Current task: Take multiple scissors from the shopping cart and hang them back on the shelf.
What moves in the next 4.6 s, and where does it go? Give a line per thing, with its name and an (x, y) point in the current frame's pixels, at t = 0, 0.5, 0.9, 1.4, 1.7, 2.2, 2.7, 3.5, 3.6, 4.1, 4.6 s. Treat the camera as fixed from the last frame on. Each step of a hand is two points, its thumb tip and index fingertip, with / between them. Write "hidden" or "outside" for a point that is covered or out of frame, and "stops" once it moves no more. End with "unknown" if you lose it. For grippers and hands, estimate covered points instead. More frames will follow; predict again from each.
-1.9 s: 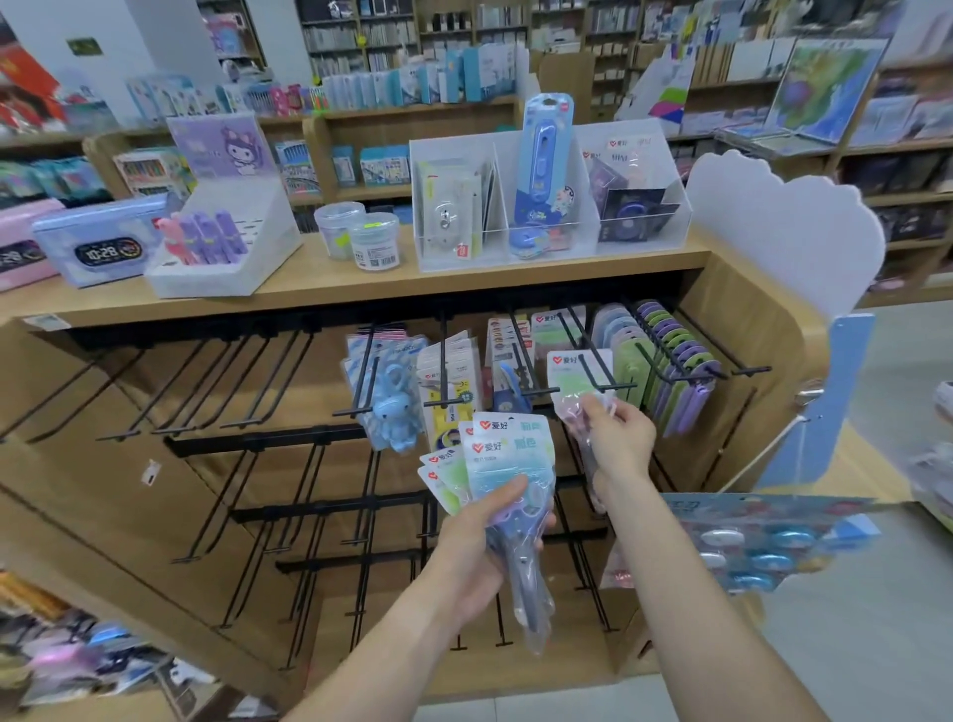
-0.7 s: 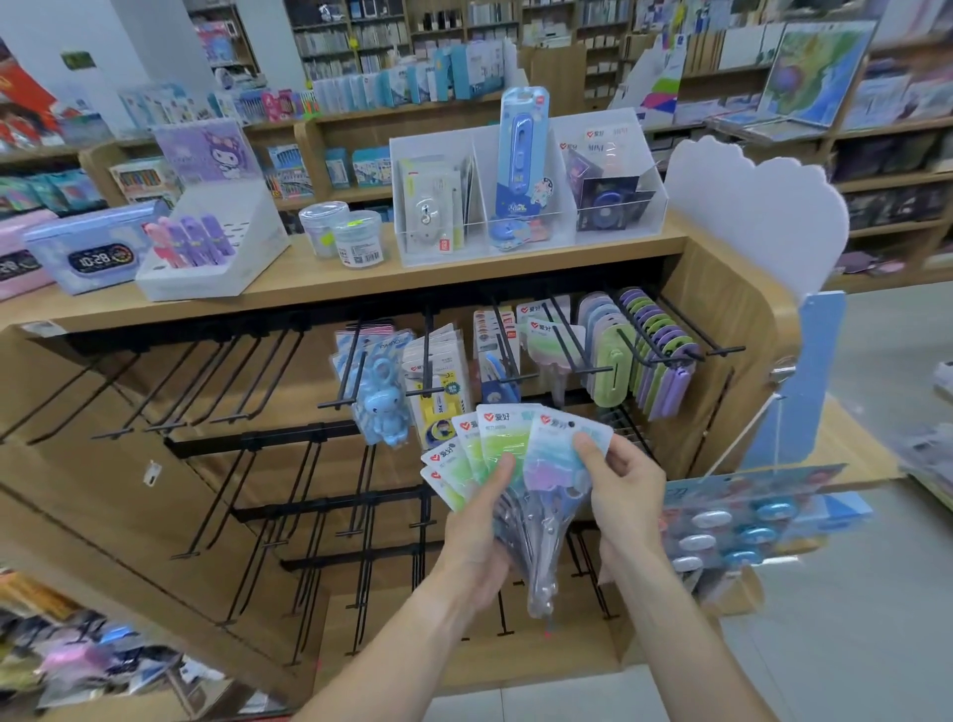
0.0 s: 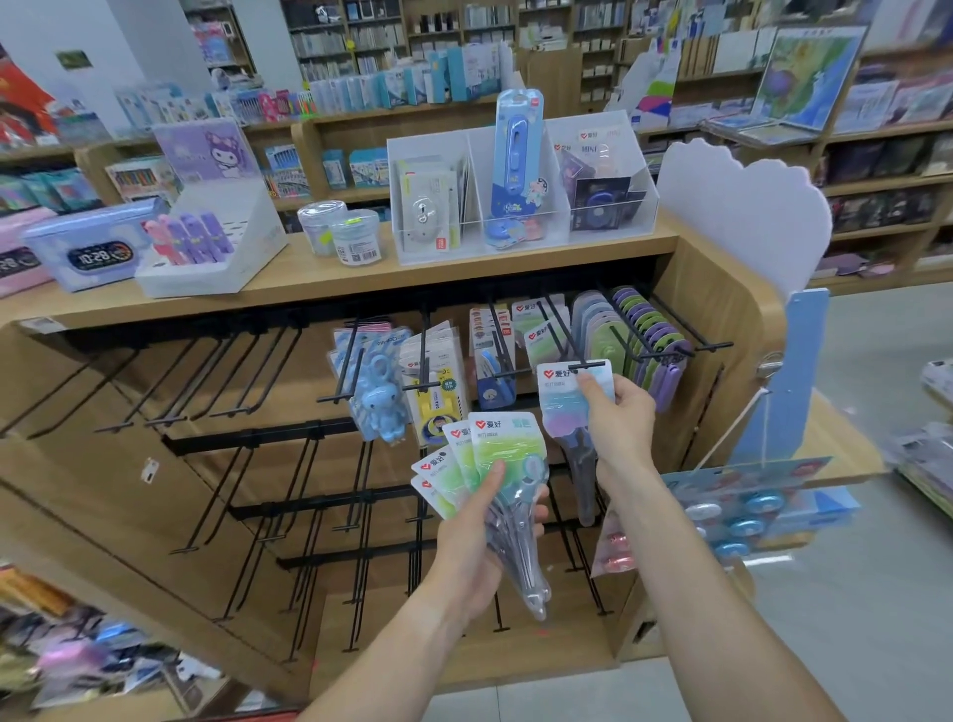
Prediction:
scissors pack with light blue card: (576, 421) (550, 355) (549, 350) (549, 350) (549, 350) hidden hidden hidden hidden hidden hidden
scissors pack with green card: (515, 491) (508, 479) (533, 490) (575, 429) (570, 416) (551, 358) (551, 358) hidden hidden hidden hidden
scissors pack with green card: (463, 454) (442, 434) (474, 452) (502, 500) (503, 503) (501, 515) (582, 444) (547, 396) (547, 365) stops
pink scissors pack with green card: hidden hidden hidden (442, 483) (442, 485) (450, 481) (507, 517) (512, 509) (511, 508) (561, 477) (575, 419)
grey scissors pack with green card: hidden hidden hidden (425, 498) (426, 500) (431, 496) (453, 488) (454, 479) (451, 477) (506, 503) (508, 498)
left hand: (507, 468)/(523, 469) (502, 457)/(509, 457) (513, 463)/(529, 464) (499, 472)/(519, 479) (501, 473)/(523, 480) (515, 474)/(523, 473) (504, 464)/(520, 476) (517, 469)/(515, 468) (516, 468)/(514, 464) (522, 454)/(531, 457) (519, 462)/(515, 463)
right hand: (585, 373)/(581, 374) (577, 368)/(588, 376) (536, 451)/(538, 448) (580, 390)/(573, 390) (576, 374)/(573, 382) (540, 404)/(550, 415) (584, 420)/(587, 411) (570, 373)/(570, 372) (570, 367)/(580, 375) (574, 426)/(575, 426) (585, 373)/(594, 375)

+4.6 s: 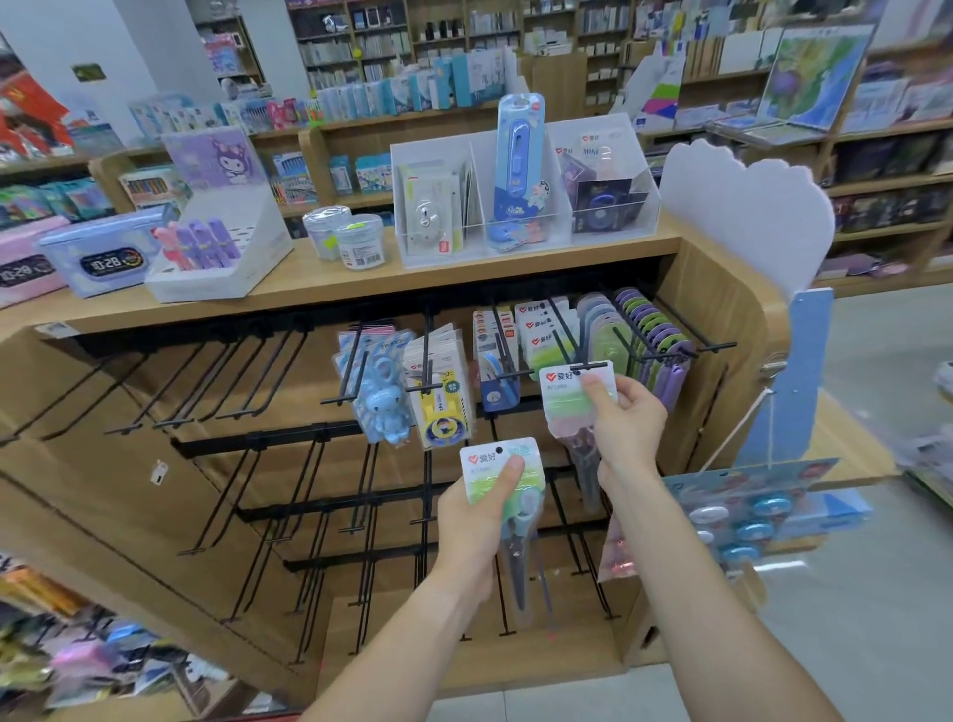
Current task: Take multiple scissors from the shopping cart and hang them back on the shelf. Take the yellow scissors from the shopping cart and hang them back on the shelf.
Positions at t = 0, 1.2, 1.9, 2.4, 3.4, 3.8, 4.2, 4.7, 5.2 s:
pink scissors pack with green card: (578, 420) (552, 349) hidden hidden hidden hidden hidden hidden hidden
grey scissors pack with green card: (511, 499) (571, 419) (546, 362) stops
yellow scissors pack: hidden hidden hidden outside outside outside outside outside (30, 699)
left hand: (521, 463)/(518, 464) (555, 386)/(562, 391) (478, 428)/(483, 433) outside outside outside outside outside outside
right hand: (587, 374)/(597, 375) (590, 374)/(588, 379) (552, 390)/(570, 398) outside outside outside outside outside outside/(19, 628)

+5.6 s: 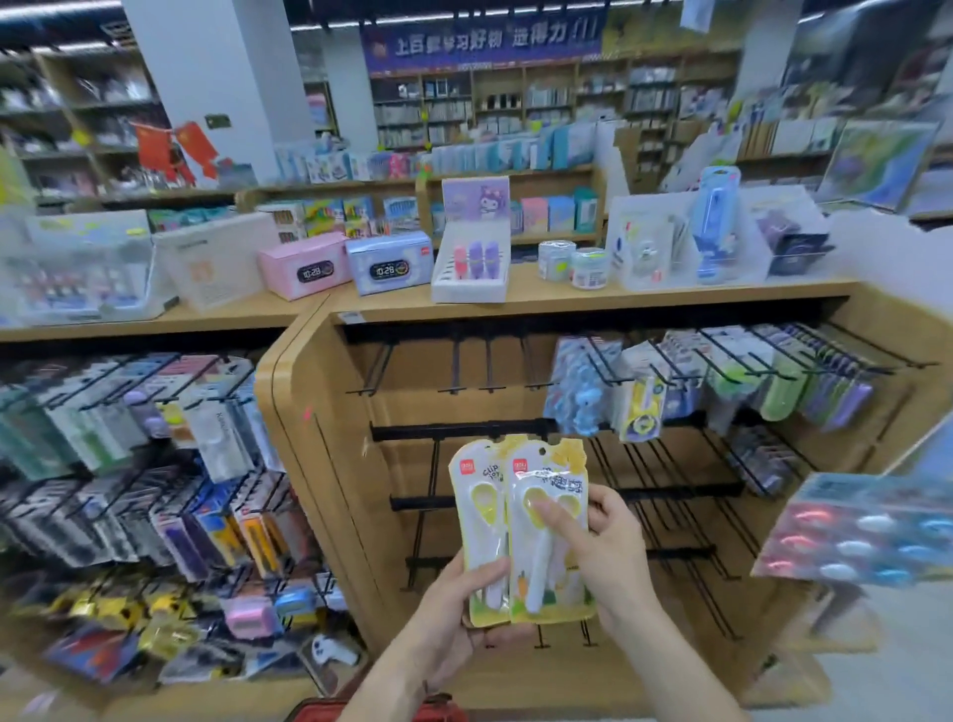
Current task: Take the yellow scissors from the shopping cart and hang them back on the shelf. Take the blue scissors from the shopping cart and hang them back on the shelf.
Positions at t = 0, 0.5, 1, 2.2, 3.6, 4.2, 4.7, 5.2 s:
yellow scissors pack: (548, 529) (543, 450) (531, 406) (527, 361) (527, 361) hidden hidden hidden
yellow scissors pack: (479, 529) (469, 514) (477, 495) (537, 441) (531, 368) hidden hidden hidden
yellow scissors pack: hidden hidden hidden (472, 505) (537, 446) (531, 407) (525, 397) (525, 397)
left hand: (518, 571)/(516, 545) (492, 551)/(481, 537) (492, 530)/(484, 517) (485, 510)/(490, 518) (542, 467)/(543, 458) (513, 485)/(489, 473) (415, 599)/(400, 592) outside
right hand: (535, 509)/(559, 492) (530, 425)/(557, 422) (525, 394)/(542, 391) (547, 420)/(563, 415) (546, 421)/(566, 416) (540, 392)/(554, 383) (510, 488)/(524, 468) outside

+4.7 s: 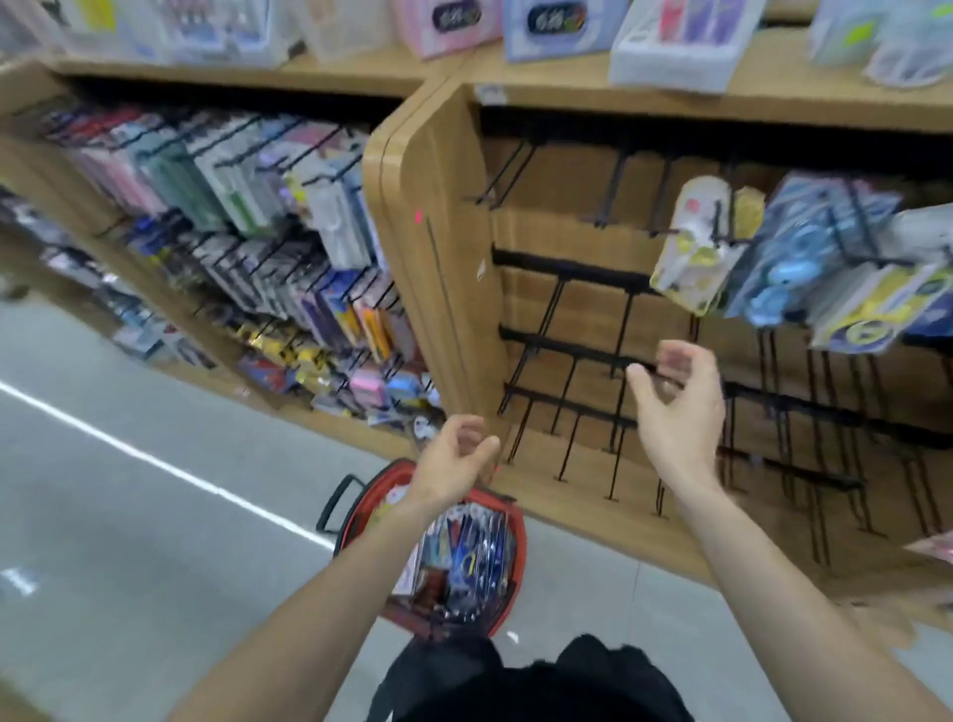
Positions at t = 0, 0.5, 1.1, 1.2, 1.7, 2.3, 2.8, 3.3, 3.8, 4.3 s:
blue Batman scissors pack: hidden hidden hidden hidden (499, 545) (502, 543) (490, 552) (474, 544) (470, 478) (560, 400)
blue Superman scissors pack: hidden hidden hidden hidden hidden hidden (478, 558) (454, 553) (432, 472) (490, 388)
blue Superman scissors pack: hidden hidden hidden hidden hidden hidden (467, 544) (443, 527) (412, 429) (452, 329)
blue Batman scissors pack: hidden hidden hidden hidden hidden hidden hidden (432, 525) (393, 433) (424, 335)
left hand: (496, 438)/(483, 425) (374, 572)/(367, 563) (419, 584)/(419, 575) (432, 583)/(432, 576) (487, 552)/(476, 541) (499, 562)/(483, 544) (486, 559)/(471, 554) (458, 555)/(465, 550) (433, 496)/(448, 467) (484, 418)/(495, 378)
right hand: (637, 365)/(664, 346) (424, 581)/(444, 554) (447, 585)/(472, 573) (463, 580)/(488, 575) (489, 563)/(508, 553) (499, 573)/(509, 559) (479, 554)/(493, 553) (474, 536)/(482, 532) (470, 462)/(505, 456) (584, 364)/(594, 363)

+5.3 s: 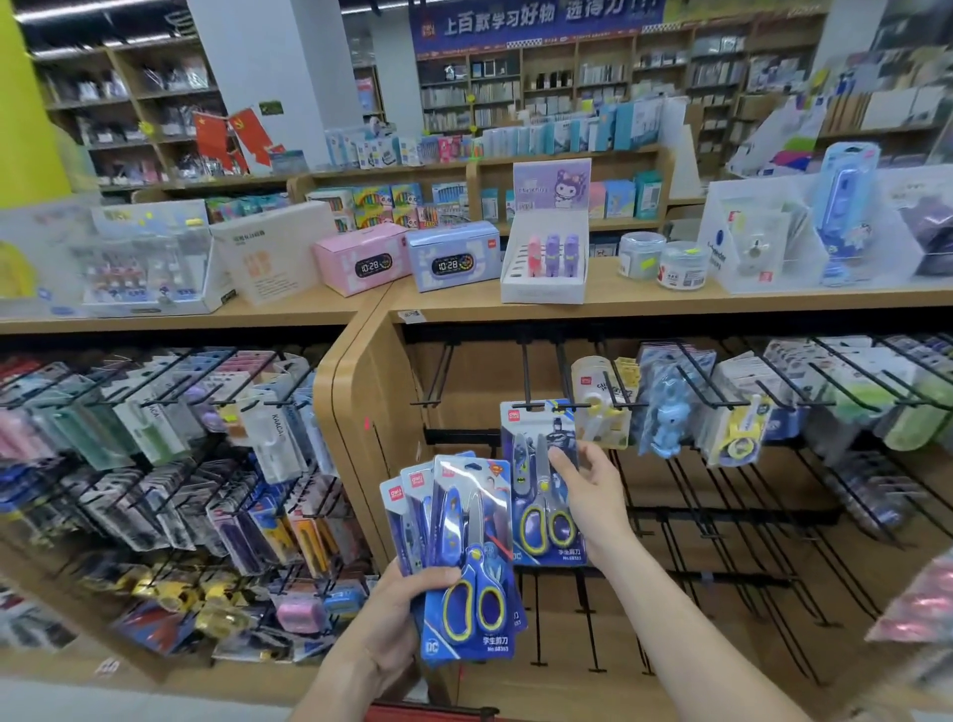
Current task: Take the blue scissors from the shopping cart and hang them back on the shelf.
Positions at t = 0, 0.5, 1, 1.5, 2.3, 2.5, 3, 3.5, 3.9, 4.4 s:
blue Batman scissors pack: (543, 482) (528, 456) (529, 408) (512, 378) (512, 378) (512, 378) (512, 378) (512, 378) hidden hidden
blue Superman scissors pack: (471, 558) (473, 550) (481, 533) (494, 538) (535, 482) (525, 464) (533, 466) (532, 460) (531, 411) (527, 393)
blue Superman scissors pack: (420, 509) (422, 493) (427, 463) (434, 481) (430, 568) (430, 568) (436, 546) (448, 532) (457, 518) (499, 499)
blue Batman scissors pack: (396, 521) (402, 512) (412, 500) (424, 501) (387, 532) (387, 531) (396, 521) (403, 509) (417, 503) (457, 519)
left hand: (475, 592)/(465, 550) (473, 583)/(472, 546) (481, 561)/(477, 531) (492, 558)/(490, 530) (460, 570)/(451, 558) (456, 574)/(454, 559) (464, 567)/(462, 553) (477, 553)/(470, 540) (484, 547)/(479, 537) (490, 507)/(496, 508)
right hand: (548, 448)/(552, 449) (542, 435)/(544, 440) (536, 393)/(542, 403) (502, 520)/(521, 514) (546, 455)/(555, 456) (536, 444)/(546, 452) (544, 449)/(550, 459) (545, 437)/(551, 449) (551, 411)/(548, 426) (523, 497)/(538, 491)

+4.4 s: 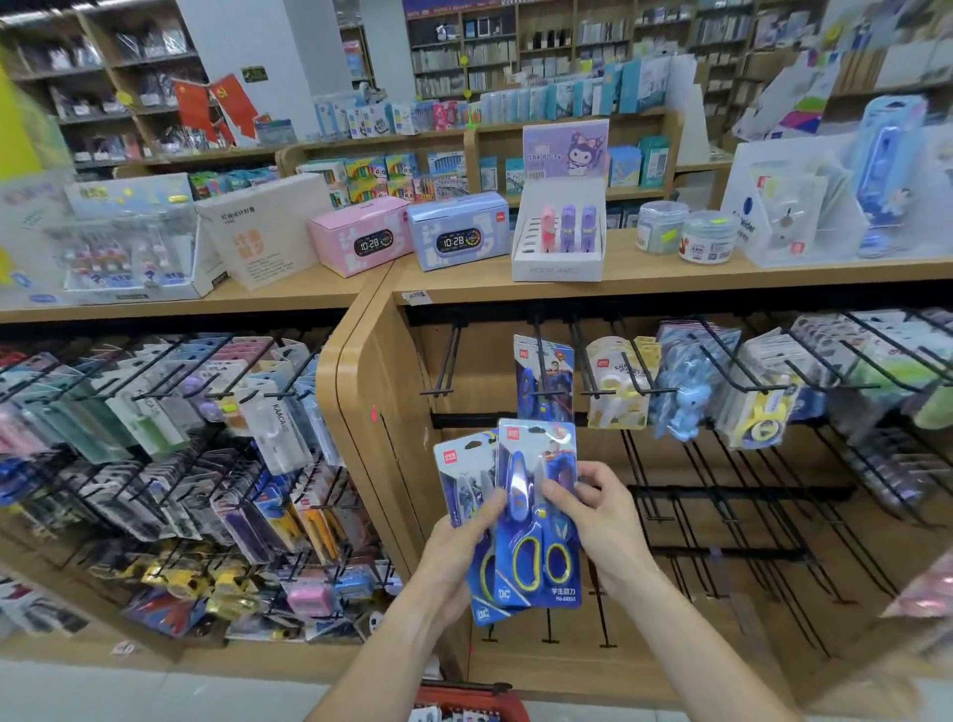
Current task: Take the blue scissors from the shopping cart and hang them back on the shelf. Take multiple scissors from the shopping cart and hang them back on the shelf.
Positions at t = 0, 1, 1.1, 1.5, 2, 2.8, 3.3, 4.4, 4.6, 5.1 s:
blue Superman scissors pack: (536, 514) (546, 403) (549, 369) (549, 369) (549, 369) hidden hidden hidden hidden hidden
blue Batman scissors pack: (474, 514) (487, 530) (495, 526) (549, 492) (552, 445) (540, 402) stops
left hand: (508, 501)/(513, 501) (486, 496)/(474, 493) (493, 491)/(484, 490) (548, 462)/(539, 457) (550, 428)/(523, 432) (438, 633)/(428, 627) outside outside outside outside
right hand: (542, 489)/(557, 482) (557, 394)/(570, 404) (561, 412)/(583, 412) (565, 460)/(568, 452) (563, 415)/(568, 416) (501, 597)/(512, 584) outside outside outside outside

